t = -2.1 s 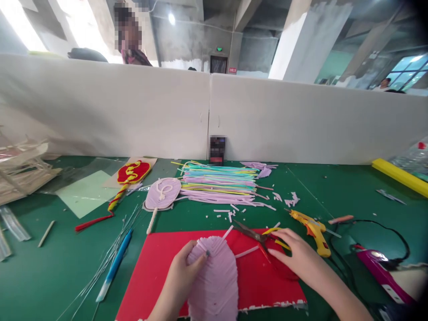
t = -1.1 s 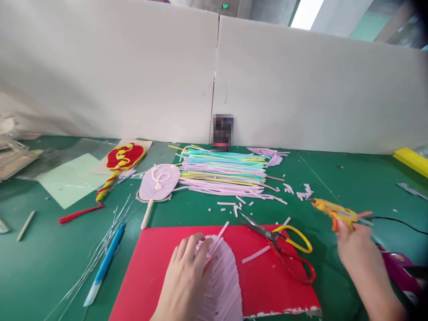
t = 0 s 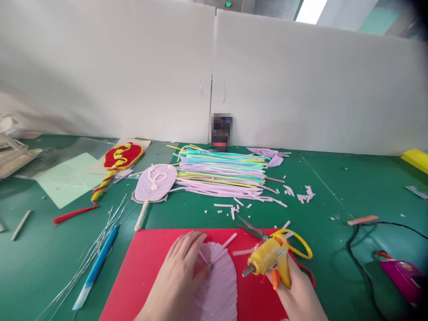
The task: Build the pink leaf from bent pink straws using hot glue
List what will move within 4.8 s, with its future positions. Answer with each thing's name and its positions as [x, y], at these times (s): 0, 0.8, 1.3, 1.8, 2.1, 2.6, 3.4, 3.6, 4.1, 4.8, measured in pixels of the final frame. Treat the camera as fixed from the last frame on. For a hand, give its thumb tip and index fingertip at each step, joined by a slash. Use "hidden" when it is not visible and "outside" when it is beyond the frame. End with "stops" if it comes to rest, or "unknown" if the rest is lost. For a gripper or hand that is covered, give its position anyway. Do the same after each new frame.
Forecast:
yellow hot glue gun: [270, 256] [256, 260] [276, 244] [272, 246] [271, 246] [271, 244] [267, 241] [271, 241] stops
scissors with red and yellow handles: [265, 237] [265, 237] [274, 229] [279, 223] stops
left hand: [202, 259]/[207, 237] [190, 250]/[191, 248] [209, 275]/[215, 250] [213, 258]/[219, 259] [215, 256]/[220, 257] [219, 258]/[226, 255] [218, 254]/[225, 255] [214, 260]/[223, 254] stops
right hand: [269, 265]/[265, 250] [253, 271]/[247, 259] [273, 254]/[273, 241] [267, 263]/[281, 249] [267, 261]/[280, 250] [273, 261]/[279, 250] [274, 256]/[275, 244] [277, 256]/[278, 244] stops

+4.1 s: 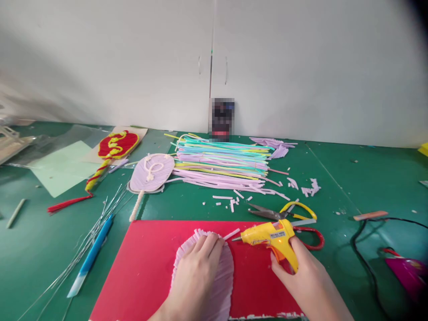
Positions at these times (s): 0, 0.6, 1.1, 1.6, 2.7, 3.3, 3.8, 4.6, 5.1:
yellow hot glue gun: [273, 236] [272, 236] [274, 238] [270, 236] [272, 234] [265, 235] [260, 234] stops
right hand: [277, 252]/[280, 240] [277, 253]/[280, 241] [277, 254]/[280, 242] [274, 252]/[277, 241] [275, 251]/[279, 241] [270, 253]/[272, 245] [267, 251]/[268, 245] [270, 253]/[267, 243] [270, 252]/[268, 242]

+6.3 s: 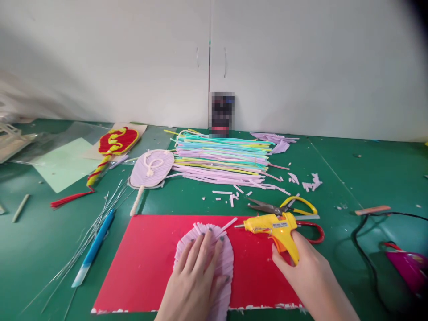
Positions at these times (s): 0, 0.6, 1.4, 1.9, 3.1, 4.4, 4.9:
yellow hot glue gun: [276, 227] [278, 227] [317, 209] [292, 197] stops
left hand: [221, 269]/[222, 241] [222, 265]/[224, 239] [223, 268]/[225, 241] [220, 271]/[225, 239] [215, 236]/[220, 235] [221, 264]/[220, 244] [219, 265]/[221, 242]
right hand: [276, 246]/[284, 235] [278, 243]/[284, 234] [304, 223]/[319, 230] [292, 206]/[304, 199] [230, 230]/[224, 231] [229, 230]/[223, 231] [229, 229]/[228, 231]

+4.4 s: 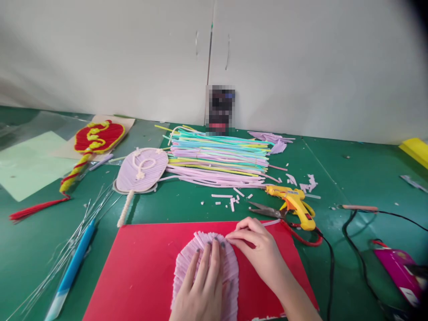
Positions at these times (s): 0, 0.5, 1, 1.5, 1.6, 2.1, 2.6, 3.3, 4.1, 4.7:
pink straw leaf: [207, 281] [207, 281] [207, 281] [207, 282] [207, 282] [207, 282] [206, 282] [207, 307] [207, 292] [208, 301]
left hand: [226, 278]/[222, 254] [222, 277]/[223, 252] [222, 279]/[226, 251] [221, 277]/[223, 253] [222, 277]/[222, 254] [222, 278]/[223, 253] [224, 278]/[224, 252] [193, 257]/[194, 245] [186, 259]/[191, 246] [196, 263]/[189, 255]
right hand: [232, 238]/[226, 239] [232, 237]/[231, 239] [230, 237]/[230, 241] [231, 238]/[230, 243] [231, 239]/[230, 242] [231, 239]/[230, 243] [230, 238]/[230, 243] [278, 221]/[274, 220] [310, 202]/[311, 202] [293, 235]/[288, 220]

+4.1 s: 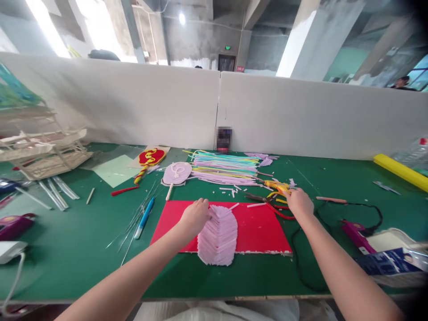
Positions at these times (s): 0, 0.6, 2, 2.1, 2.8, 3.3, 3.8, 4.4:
pink straw leaf: [218, 235] [219, 237] [218, 261] [218, 261] [218, 267] [219, 278] stops
single pink straw: [259, 204] [259, 204] [263, 209] [264, 195] [230, 231] [229, 232] [228, 234] [225, 231]
right hand: [286, 191]/[289, 193] [277, 214]/[274, 206] [266, 208]/[263, 211] [267, 198]/[262, 198] [227, 234]/[226, 235] [227, 237]/[226, 239] [224, 238]/[223, 241] [225, 239]/[222, 236]

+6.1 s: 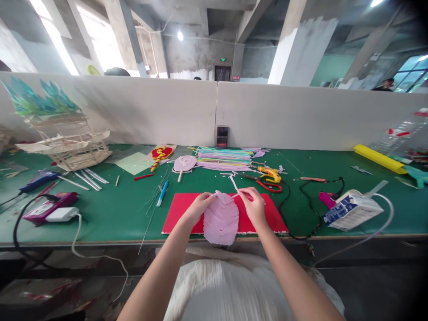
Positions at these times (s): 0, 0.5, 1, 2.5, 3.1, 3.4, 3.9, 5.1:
pink straw leaf: [221, 219] [219, 215] [219, 215] [222, 213] [222, 213] [221, 213] [221, 214] [220, 210]
single pink straw: [237, 190] [226, 203] [226, 202] [241, 186] stops
left hand: [217, 197]/[215, 200] [215, 196]/[217, 192] [216, 197]/[219, 194] [218, 194]/[217, 191] [218, 194]/[217, 193] [211, 190]/[213, 194] [212, 190]/[211, 195] [216, 195]/[213, 195]
right hand: [241, 193]/[239, 193] [228, 206]/[222, 205] [227, 205]/[223, 204] [229, 194]/[228, 192] [229, 193]/[229, 196] [229, 193]/[228, 194] [228, 194]/[228, 197] [234, 190]/[235, 193]

